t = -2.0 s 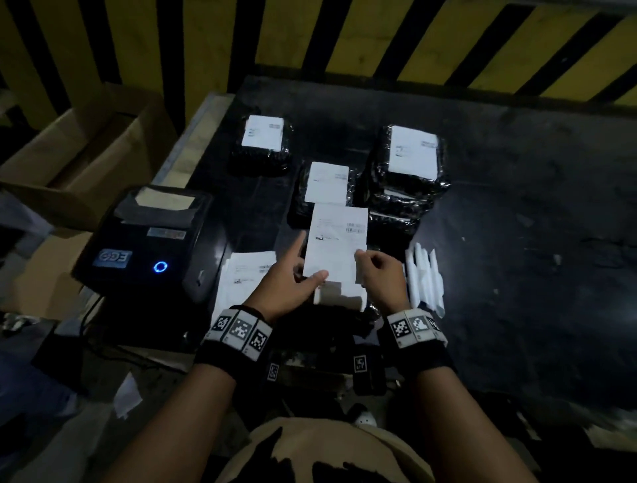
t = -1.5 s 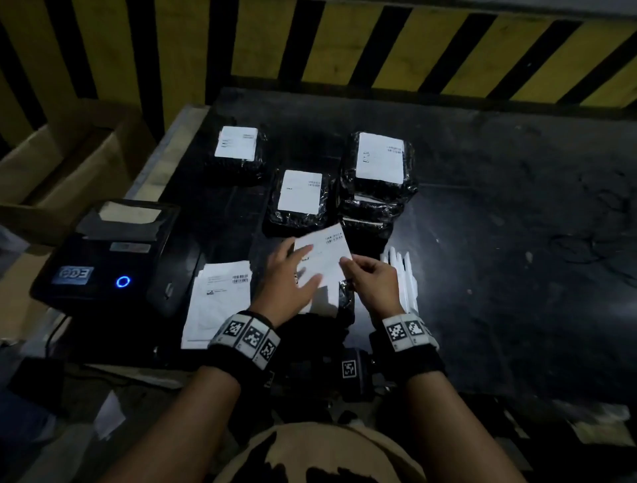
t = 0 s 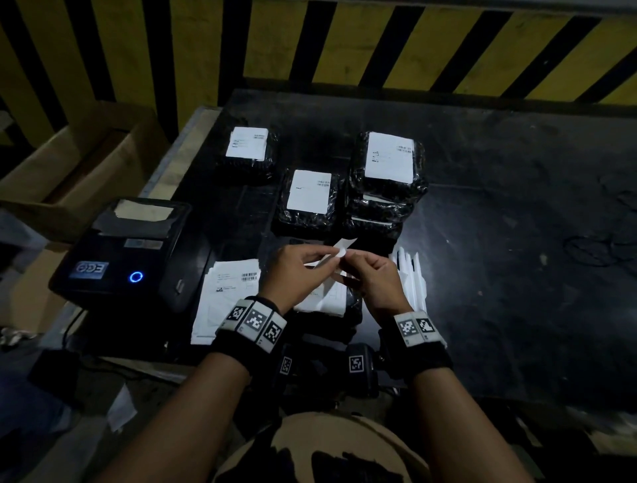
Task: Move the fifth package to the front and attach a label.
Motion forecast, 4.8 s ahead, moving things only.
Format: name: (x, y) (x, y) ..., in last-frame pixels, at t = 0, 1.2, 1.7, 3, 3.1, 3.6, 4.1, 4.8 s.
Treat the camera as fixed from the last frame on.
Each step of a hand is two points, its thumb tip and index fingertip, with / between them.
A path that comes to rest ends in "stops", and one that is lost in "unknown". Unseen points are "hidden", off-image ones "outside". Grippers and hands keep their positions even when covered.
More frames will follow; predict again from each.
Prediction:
white shipping label: (333, 259) (335, 264) (341, 251) (307, 221) (312, 220) (325, 229) (336, 247) (331, 229)
white label backing paper: hidden hidden hidden (459, 243) (434, 249) (404, 255) (410, 266) (410, 266)
left hand: (338, 259)/(342, 247) (324, 250)/(330, 257) (316, 247)/(321, 254) (294, 213)/(298, 219) (296, 214)/(301, 221) (306, 221)/(311, 226) (329, 244)/(330, 245) (306, 253)/(293, 233)
right hand: (346, 255)/(336, 258) (352, 262)/(347, 268) (349, 256)/(344, 262) (449, 249)/(444, 251) (432, 254)/(429, 256) (398, 247)/(406, 241) (351, 217)/(349, 228) (356, 215)/(352, 220)

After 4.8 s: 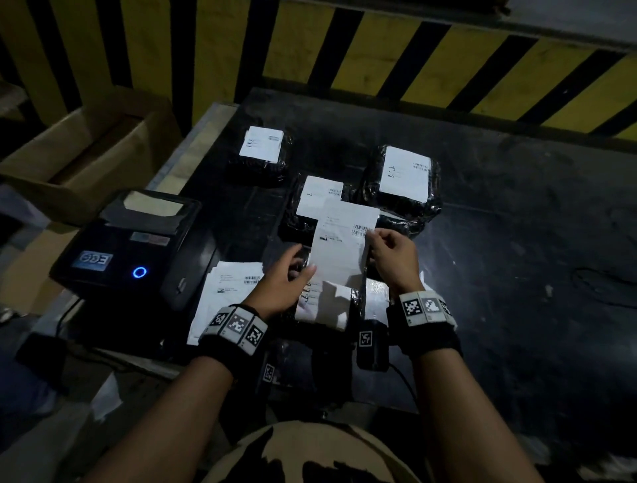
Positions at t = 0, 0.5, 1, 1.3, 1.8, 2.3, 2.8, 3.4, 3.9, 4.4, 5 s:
white shipping label: (341, 242) (335, 264) (332, 276) (332, 283) (329, 286) stops
left hand: (314, 265)/(303, 241) (302, 280)/(308, 267) (300, 290)/(306, 275) (301, 296)/(305, 281) (300, 303)/(303, 285) (300, 304)/(303, 285) (300, 303)/(303, 286) (300, 304)/(302, 287) (299, 303)/(302, 287) (300, 304)/(301, 288) (304, 300)/(298, 293)
right hand: (369, 230)/(364, 235) (362, 244)/(361, 253) (362, 249)/(360, 253) (364, 250)/(365, 255) (352, 263)/(364, 250) (350, 265)/(350, 261) (349, 266)/(350, 263) (344, 268)/(349, 261) (341, 266)/(347, 250) (341, 274)/(349, 258) (334, 293)/(343, 275)

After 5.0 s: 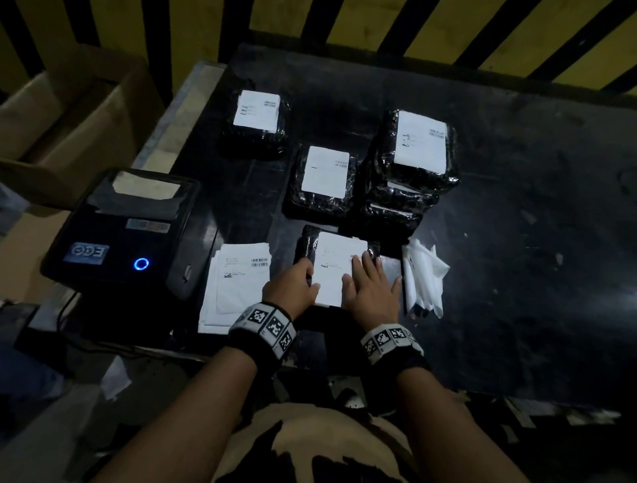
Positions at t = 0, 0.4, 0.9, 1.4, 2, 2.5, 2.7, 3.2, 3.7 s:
left hand: (318, 283)/(312, 276) (322, 273)/(312, 265) (331, 280)/(331, 254) (329, 287)/(328, 259) (335, 303)/(330, 261) (326, 299)/(328, 264) (317, 297)/(325, 266) (302, 280)/(296, 265) (298, 281)/(293, 266)
right hand: (348, 274)/(356, 254) (348, 274)/(356, 255) (352, 275)/(357, 255) (356, 272)/(360, 253) (347, 299)/(357, 281) (345, 305)/(357, 285) (350, 309)/(358, 289) (372, 283)/(379, 278) (350, 279)/(354, 286)

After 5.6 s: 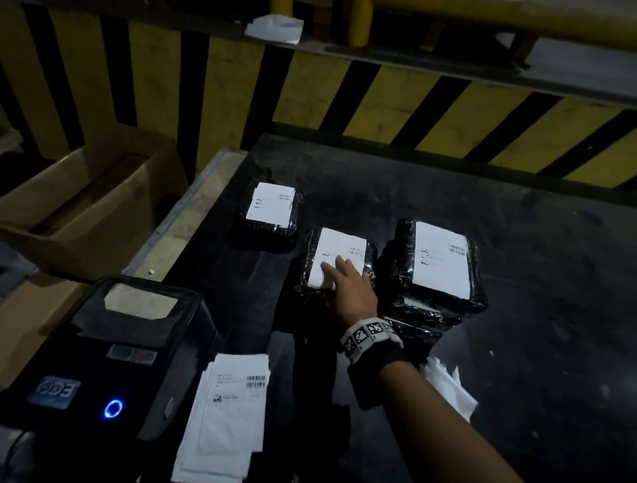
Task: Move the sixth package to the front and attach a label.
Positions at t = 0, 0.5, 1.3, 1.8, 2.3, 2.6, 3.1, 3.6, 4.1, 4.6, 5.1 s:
black wrapped package: (272, 210) (272, 210) hidden hidden hidden hidden hidden hidden hidden hidden (339, 415)

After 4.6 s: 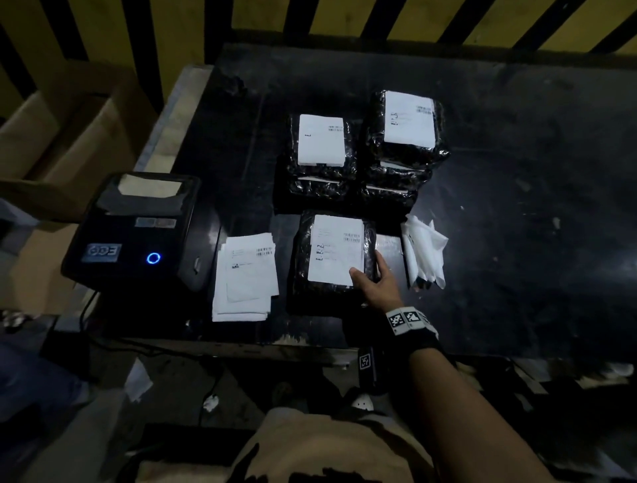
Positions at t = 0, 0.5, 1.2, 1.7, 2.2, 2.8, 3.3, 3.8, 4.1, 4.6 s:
white shipping label: (252, 267) (252, 267) (258, 266) (276, 240) (298, 216) (344, 217) (345, 214) (346, 214) (347, 215) (352, 229)

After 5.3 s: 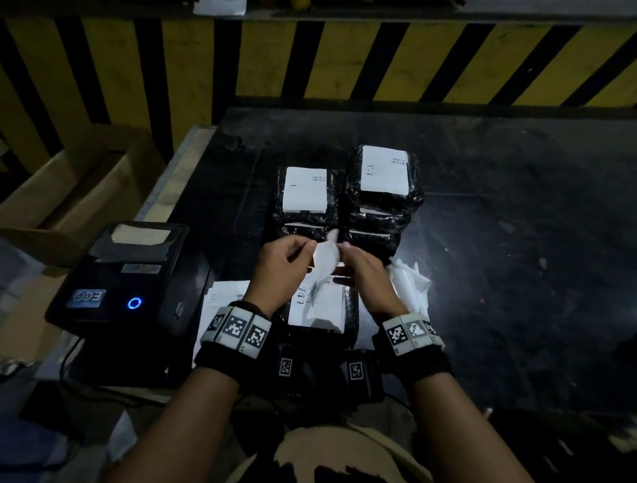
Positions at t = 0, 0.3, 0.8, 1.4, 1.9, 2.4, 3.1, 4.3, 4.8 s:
white shipping label: (324, 265) (335, 240) (333, 247) (301, 242) (328, 258) (325, 243) (318, 276) (316, 292) (316, 293)
white label backing paper: hidden hidden (400, 262) (410, 280) stops
left hand: (312, 243)/(318, 248) (295, 234)/(298, 243) (287, 228)/(290, 239) (288, 226)/(292, 231) (312, 245)/(316, 250) (321, 278)/(315, 260) (292, 290)/(296, 279) (294, 304)/(293, 290) (295, 304)/(293, 290)
right hand: (342, 246)/(326, 249) (357, 253)/(353, 261) (427, 260)/(422, 271) (428, 267)/(423, 275) (354, 226)/(349, 243) (353, 216)/(350, 224) (341, 249)/(345, 243) (336, 259)/(340, 261) (331, 268)/(352, 257)

